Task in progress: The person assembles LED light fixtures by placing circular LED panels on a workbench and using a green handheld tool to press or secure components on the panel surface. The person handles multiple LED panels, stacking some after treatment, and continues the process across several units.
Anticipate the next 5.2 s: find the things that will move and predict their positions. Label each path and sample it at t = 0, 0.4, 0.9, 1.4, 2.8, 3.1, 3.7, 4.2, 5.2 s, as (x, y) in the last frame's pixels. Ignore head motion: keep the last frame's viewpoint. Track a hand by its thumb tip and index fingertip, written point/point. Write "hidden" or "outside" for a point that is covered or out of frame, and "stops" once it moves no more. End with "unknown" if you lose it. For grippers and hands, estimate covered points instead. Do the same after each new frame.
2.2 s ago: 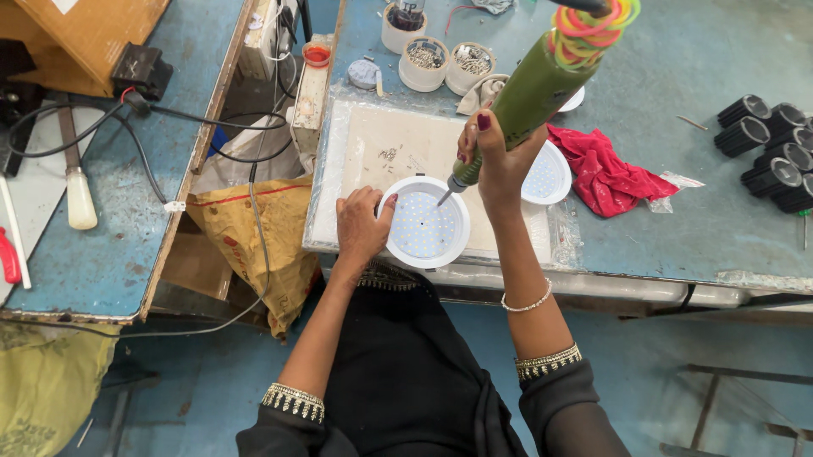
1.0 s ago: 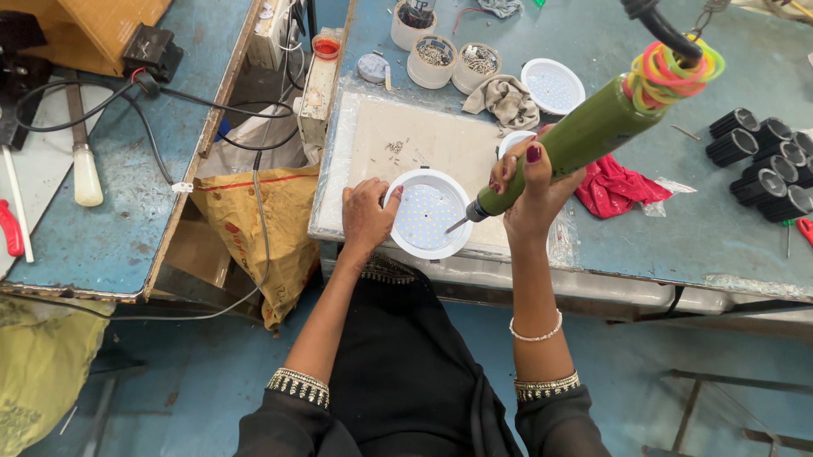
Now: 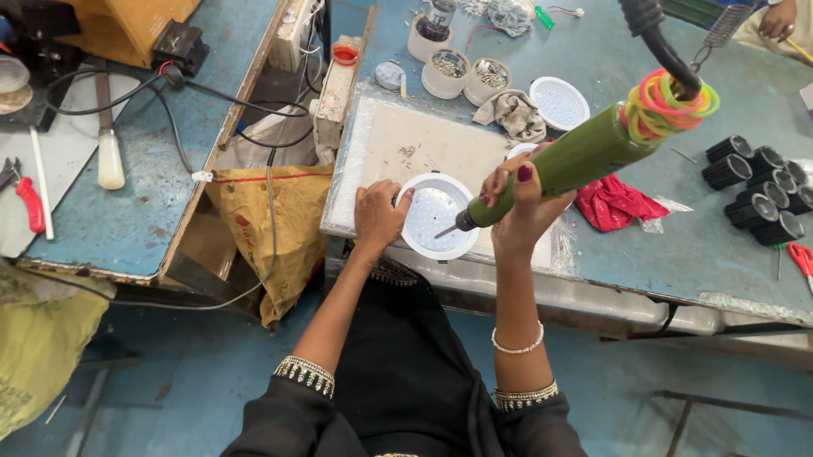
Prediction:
green electric screwdriver: (569, 160) (539, 154) (535, 155) (532, 179) (530, 94) (527, 93) (513, 91) outside outside
right hand: (524, 164)/(534, 155) (499, 162)/(508, 148) (495, 160)/(506, 148) (481, 179)/(502, 165) (499, 92)/(497, 102) (496, 102)/(499, 94) (478, 116)/(481, 101) outside (475, 221)/(469, 225)

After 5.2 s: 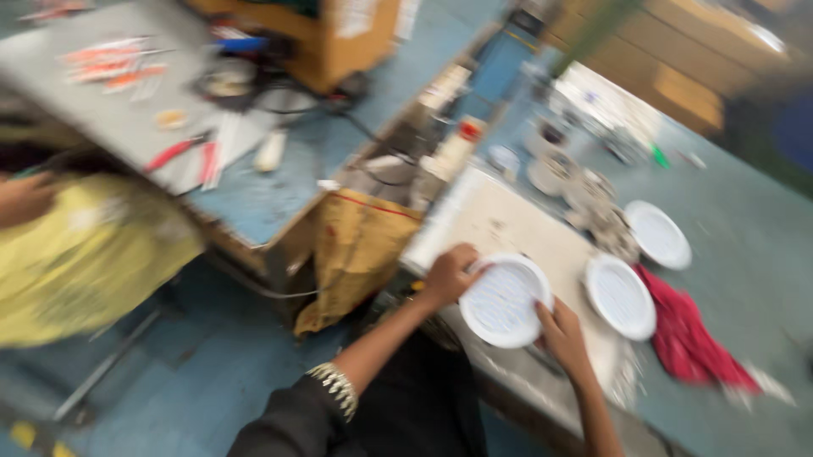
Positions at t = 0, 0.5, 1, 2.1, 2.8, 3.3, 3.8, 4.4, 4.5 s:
round white LED panel: (506, 301) (683, 217) (674, 227) (673, 218) stops
round white LED panel: (620, 297) (620, 297) (620, 297) (512, 277) stops
left hand: (491, 268)/(473, 268) (486, 253)/(476, 261) (490, 256)/(475, 266) (496, 258)/(503, 239) (506, 254)/(504, 251) (506, 253)/(506, 252) (500, 261)/(506, 245) (506, 256)/(506, 252) (507, 256)/(507, 252)
right hand: (539, 305)/(531, 308) (699, 242)/(686, 245) (668, 239)/(664, 236) (540, 292)/(535, 288) (525, 303)/(538, 267) (526, 302)/(538, 268) (540, 287)/(539, 271) (527, 299)/(536, 268) (527, 300)/(536, 268)

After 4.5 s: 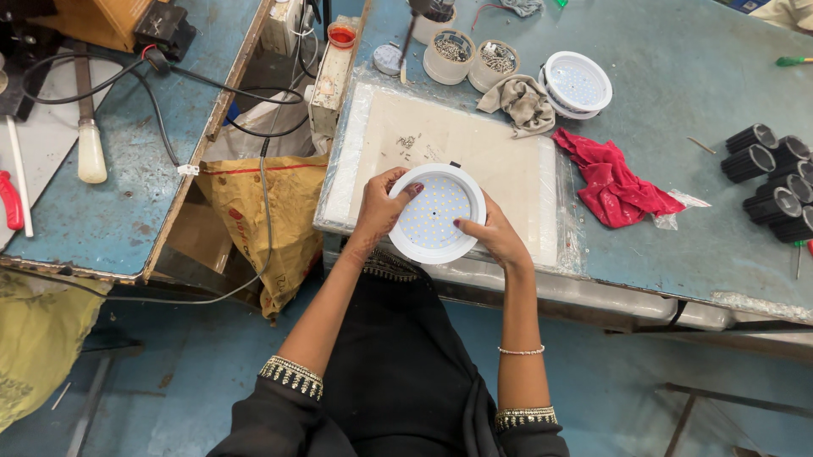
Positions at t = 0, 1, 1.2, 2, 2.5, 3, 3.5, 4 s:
left hand: (422, 186)/(421, 181) (423, 188)/(409, 166) (424, 185)/(405, 173) (420, 196)/(406, 170) (421, 199)/(408, 170) (417, 208)/(408, 164) (418, 214)/(416, 158) (420, 200)/(408, 165)
right hand: (456, 225)/(457, 186) (460, 216)/(460, 186) (457, 223)/(460, 186) (465, 205)/(463, 185) (470, 202)/(462, 196) (465, 213)/(462, 193) (465, 207)/(461, 193) (469, 206)/(474, 185)

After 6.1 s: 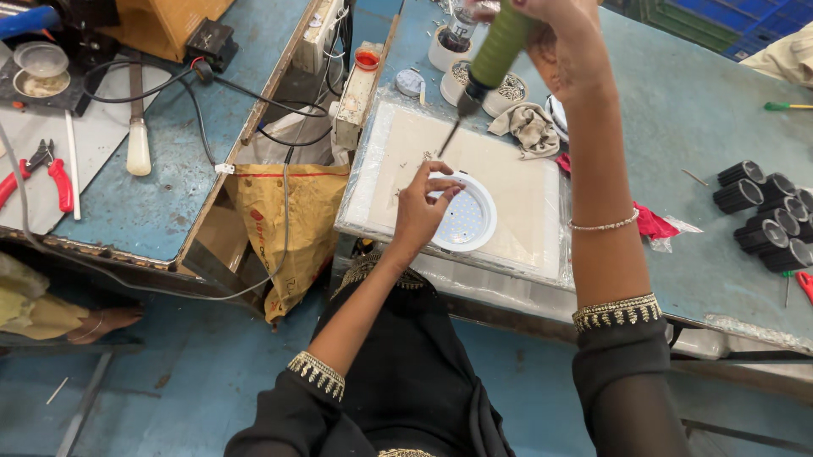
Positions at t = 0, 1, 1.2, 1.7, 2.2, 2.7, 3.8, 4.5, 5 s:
green electric screwdriver: hidden (586, 68) (591, 71) (590, 88) (594, 132) (593, 145) (599, 142) (639, 108) (668, 85)
left hand: (454, 189)/(449, 174) (471, 213)/(450, 196) (473, 217)/(449, 196) (476, 215)/(460, 192) (432, 187)/(413, 175) (427, 188)/(414, 199) (415, 170)/(410, 175) (445, 179)/(445, 177) (456, 205)/(452, 194)

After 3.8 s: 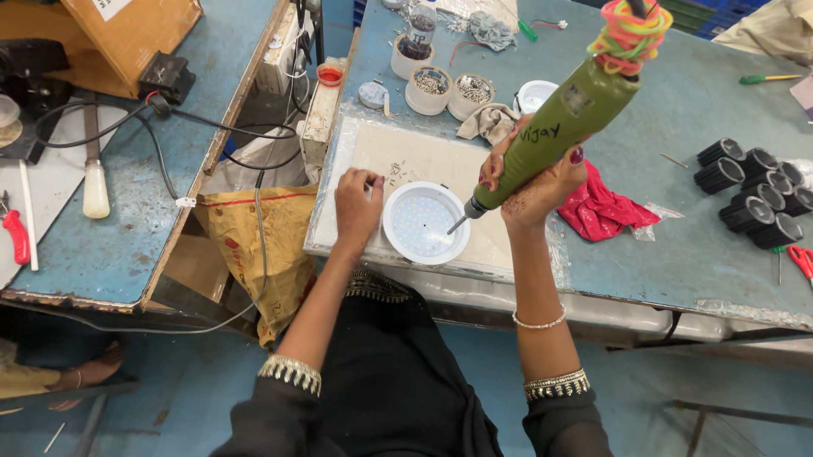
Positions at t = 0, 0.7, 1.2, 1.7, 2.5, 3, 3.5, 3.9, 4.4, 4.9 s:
green electric screwdriver: (553, 133) (584, 96) (605, 71) (612, 77) (555, 107) (547, 116) (560, 134) (555, 128) (564, 126) (554, 119)
left hand: (382, 180)/(378, 185) (412, 186)/(412, 184) (424, 211)/(420, 200) (426, 213)/(422, 202) (431, 213)/(450, 194) (427, 220)/(450, 195) (403, 199)/(403, 182) (403, 199)/(401, 187) (391, 174)/(390, 170) (396, 186)/(397, 181)
right hand: (589, 146)/(517, 134) (626, 116)/(539, 106) (663, 99)/(553, 85) (665, 106)/(557, 91) (591, 120)/(527, 105) (575, 128)/(518, 109) (588, 151)/(528, 130) (585, 141)/(524, 123) (593, 141)/(526, 121) (583, 134)/(514, 122)

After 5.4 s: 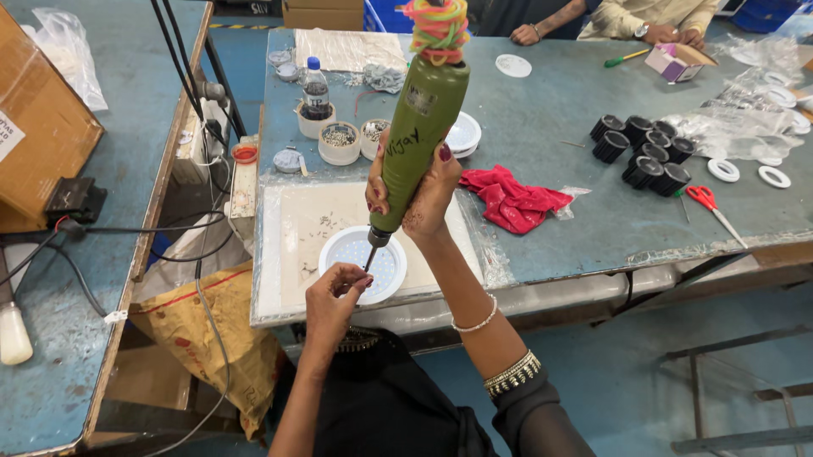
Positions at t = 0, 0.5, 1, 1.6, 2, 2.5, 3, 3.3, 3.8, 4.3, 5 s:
green electric screwdriver: (415, 133) (417, 140) (417, 143) (426, 138) (420, 136) (386, 156) (356, 159) (343, 156) (341, 160) (364, 153) (410, 131)
left hand: (365, 281)/(362, 275) (363, 284)/(348, 273) (366, 287)/(348, 271) (362, 287)/(336, 264) (359, 284)/(342, 254) (337, 282)/(339, 241) (337, 280)/(342, 244) (328, 272)/(330, 246) (329, 244)/(330, 252) (329, 247)/(331, 256) (333, 221)/(329, 218)
right hand: (450, 145)/(384, 152) (455, 149)/(382, 157) (455, 148)/(383, 159) (465, 141)/(389, 156) (460, 141)/(388, 151) (417, 166)/(360, 163) (381, 165)/(335, 170) (366, 164)/(322, 174) (360, 167)/(322, 175) (388, 151)/(339, 162) (439, 134)/(383, 144)

